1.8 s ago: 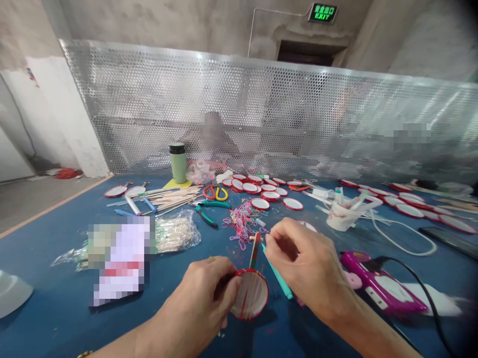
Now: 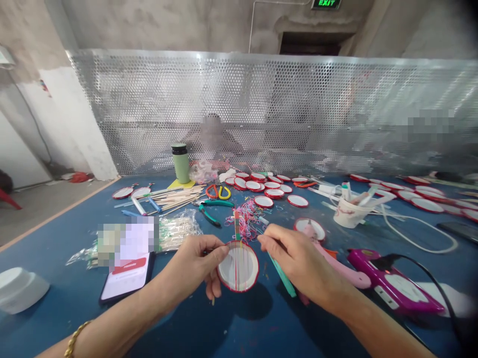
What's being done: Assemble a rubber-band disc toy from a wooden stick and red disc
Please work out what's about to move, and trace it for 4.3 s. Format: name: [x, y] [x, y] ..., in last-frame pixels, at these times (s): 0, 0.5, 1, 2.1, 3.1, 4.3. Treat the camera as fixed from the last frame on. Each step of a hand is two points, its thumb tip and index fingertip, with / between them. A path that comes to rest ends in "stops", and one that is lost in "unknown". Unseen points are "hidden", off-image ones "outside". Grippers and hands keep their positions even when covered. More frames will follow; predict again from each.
red-rimmed white disc with wooden stick handle: [238, 266] [247, 281] [238, 261] [238, 253] stops
left hand: [236, 245]/[229, 264] [246, 257]/[236, 277] [233, 244]/[229, 261] [241, 276]/[242, 271] [238, 278]/[242, 272] [242, 281]/[244, 277]
right hand: [259, 233]/[268, 254] [261, 226]/[262, 240] [242, 261]/[240, 257] [241, 260]/[241, 261] [236, 271]/[235, 257] [237, 273]/[234, 257]

